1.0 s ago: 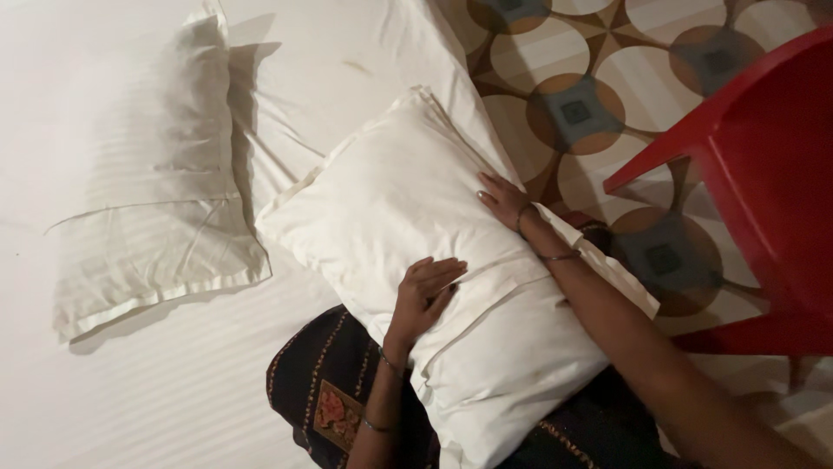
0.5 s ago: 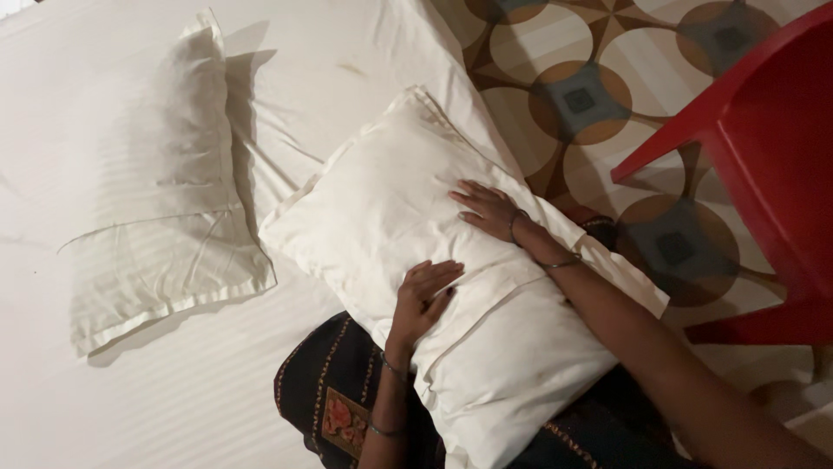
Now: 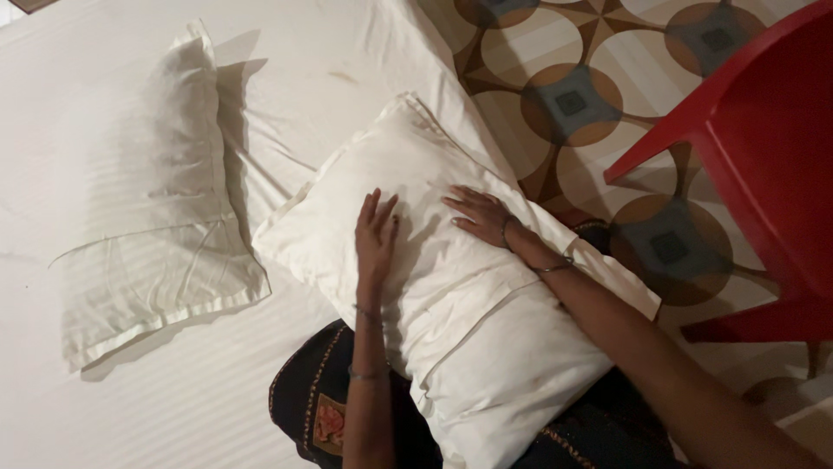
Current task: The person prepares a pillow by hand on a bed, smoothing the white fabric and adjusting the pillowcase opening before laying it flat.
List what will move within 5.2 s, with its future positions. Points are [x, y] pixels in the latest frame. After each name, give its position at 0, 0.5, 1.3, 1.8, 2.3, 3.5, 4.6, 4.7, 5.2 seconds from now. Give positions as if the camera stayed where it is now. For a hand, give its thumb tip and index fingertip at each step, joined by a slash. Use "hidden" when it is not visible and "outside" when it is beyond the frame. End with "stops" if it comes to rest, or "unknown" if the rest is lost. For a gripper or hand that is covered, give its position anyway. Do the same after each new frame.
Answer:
left hand: [397, 220]/[396, 201] [432, 241]/[430, 213] [432, 256]/[435, 241] [431, 255]/[435, 239] [366, 261]/[339, 244] [364, 261]/[339, 243] [368, 264]/[337, 251] stops
right hand: [456, 222]/[444, 199] [453, 222]/[442, 199] [407, 224]/[390, 196] [450, 189]/[456, 165] [451, 188]/[457, 166] [454, 215]/[458, 183] [397, 231]/[386, 196] [363, 260]/[346, 228] [368, 263]/[351, 233]

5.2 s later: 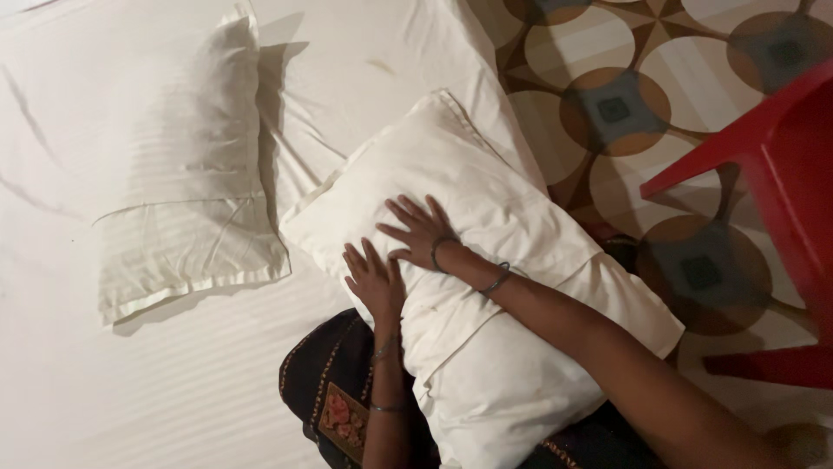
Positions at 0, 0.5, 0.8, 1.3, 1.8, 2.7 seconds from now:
plain white pillow in pillowcase: [471, 271] [470, 273] [468, 270] [469, 270] [463, 253] [450, 263]
left hand: [393, 257]/[363, 240] [385, 258]/[348, 241] [390, 252]/[361, 237] [389, 256]/[359, 241] [357, 245]/[347, 229] [353, 246]/[342, 236]
right hand: [394, 255]/[381, 223] [429, 214]/[429, 181] [426, 216]/[425, 184] [385, 235]/[374, 210] [535, 216]/[528, 203] [482, 273]/[477, 250]

